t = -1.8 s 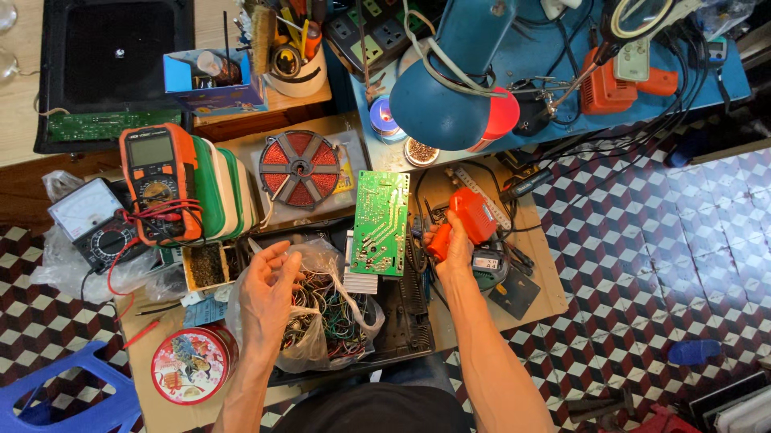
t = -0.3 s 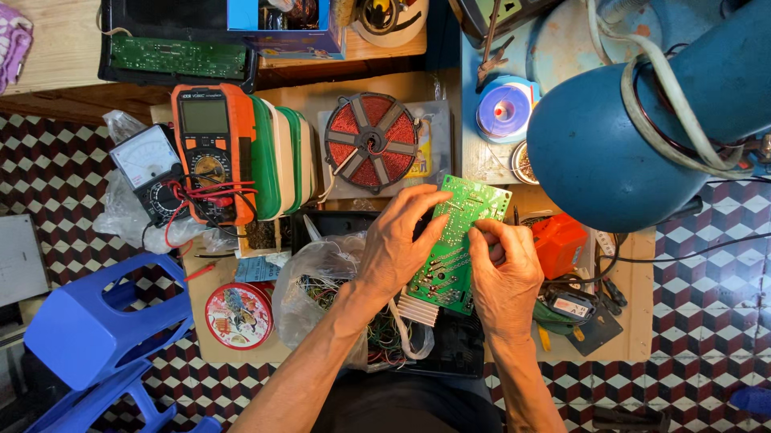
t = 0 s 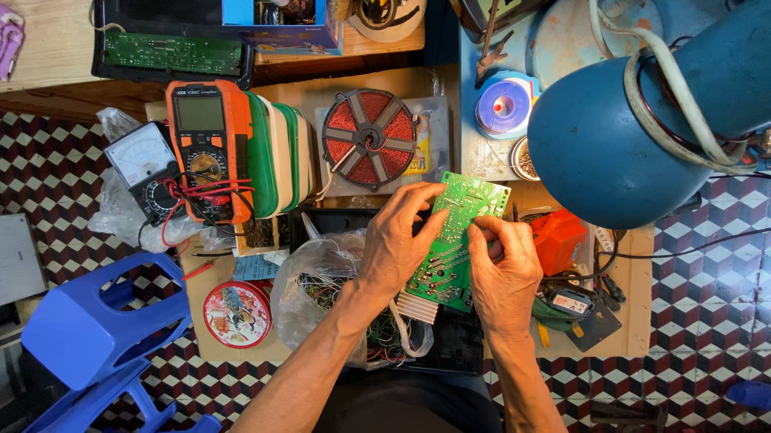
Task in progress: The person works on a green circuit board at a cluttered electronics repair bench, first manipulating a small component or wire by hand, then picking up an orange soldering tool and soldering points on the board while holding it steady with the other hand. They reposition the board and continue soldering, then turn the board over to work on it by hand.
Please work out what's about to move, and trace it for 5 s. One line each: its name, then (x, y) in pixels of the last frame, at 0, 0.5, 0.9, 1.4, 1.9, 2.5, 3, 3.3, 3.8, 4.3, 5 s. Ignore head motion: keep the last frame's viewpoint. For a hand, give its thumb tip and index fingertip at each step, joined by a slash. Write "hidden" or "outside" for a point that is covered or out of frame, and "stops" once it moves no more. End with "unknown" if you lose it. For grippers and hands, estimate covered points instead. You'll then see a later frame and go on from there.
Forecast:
left hand: (447, 217)/(441, 188) (447, 226)/(443, 207) (436, 218)/(445, 199) (431, 232)/(448, 207) (432, 231)/(448, 208) (452, 193)/(456, 169) (454, 203)/(457, 174) stops

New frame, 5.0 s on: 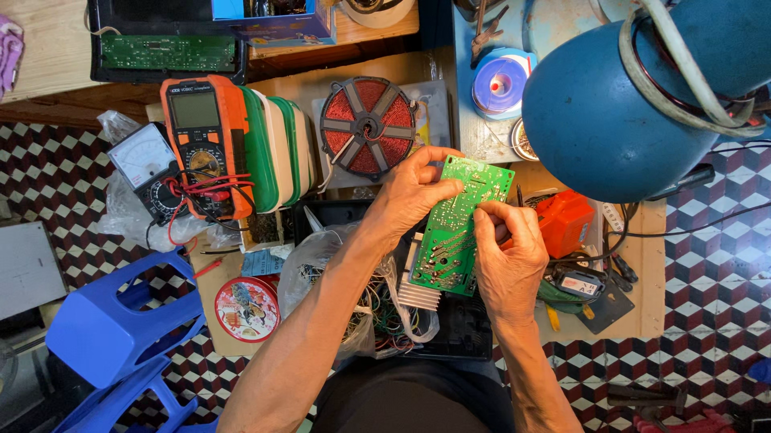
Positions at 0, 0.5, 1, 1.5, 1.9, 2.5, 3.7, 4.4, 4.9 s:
right hand: (477, 214)/(481, 206) (478, 215)/(481, 207) (476, 214)/(480, 204) (476, 216)/(481, 206) (477, 216)/(480, 206) (477, 216)/(481, 206) (478, 216)/(482, 207) (486, 194)/(491, 202) (479, 196)/(488, 206)

